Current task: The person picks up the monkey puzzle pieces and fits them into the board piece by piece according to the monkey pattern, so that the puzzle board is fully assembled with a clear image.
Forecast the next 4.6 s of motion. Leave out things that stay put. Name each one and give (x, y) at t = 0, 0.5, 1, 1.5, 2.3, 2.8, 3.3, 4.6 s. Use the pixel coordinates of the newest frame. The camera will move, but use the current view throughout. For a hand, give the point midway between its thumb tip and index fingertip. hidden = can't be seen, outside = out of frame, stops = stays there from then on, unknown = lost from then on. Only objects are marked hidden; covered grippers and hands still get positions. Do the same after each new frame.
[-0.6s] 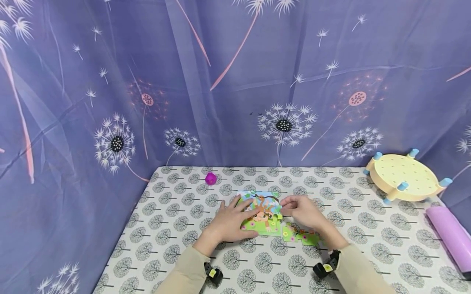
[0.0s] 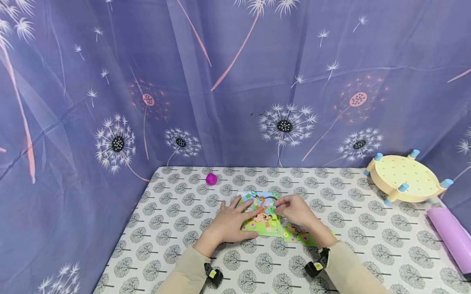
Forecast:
green corner puzzle piece with yellow flower: (290, 234) (290, 234) (290, 234) (290, 234) (290, 234) (291, 235) (292, 235) (279, 225)
right hand: (276, 210) (277, 210) (276, 210) (281, 210) (294, 228) (296, 239) (297, 240) (286, 222)

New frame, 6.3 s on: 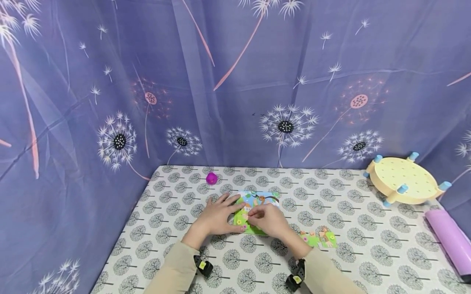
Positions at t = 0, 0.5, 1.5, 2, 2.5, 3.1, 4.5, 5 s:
green puzzle piece with pink flower: (310, 238) (308, 238) (305, 237) (307, 237) (307, 238) (308, 239) (256, 223) (252, 223)
right hand: (250, 219) (260, 218) (302, 236) (305, 241) (305, 241) (304, 239) (267, 220) (256, 220)

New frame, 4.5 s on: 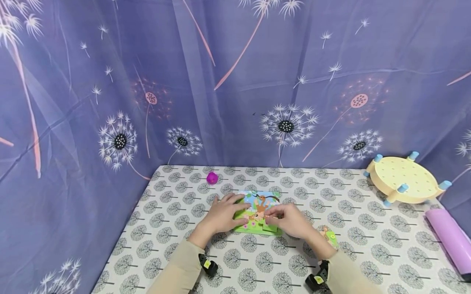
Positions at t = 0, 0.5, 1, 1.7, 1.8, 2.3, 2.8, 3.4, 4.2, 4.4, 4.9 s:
green and orange corner puzzle piece: (329, 237) (329, 237) (329, 237) (329, 237) (329, 237) (329, 237) (329, 237) (329, 237) (331, 238) (329, 236) (309, 227)
right hand: (267, 220) (257, 219) (263, 218) (266, 224) (266, 224) (285, 220) (325, 228) (328, 239) (332, 233) (330, 229) (312, 220)

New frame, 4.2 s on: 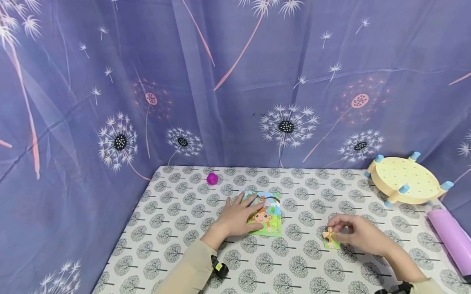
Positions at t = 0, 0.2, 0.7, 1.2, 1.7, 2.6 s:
green and orange corner puzzle piece: (331, 238) (330, 237) (309, 228) (285, 223) (272, 222) (272, 223)
right hand: (332, 234) (330, 230) (312, 221) (289, 216) (275, 216) (273, 218)

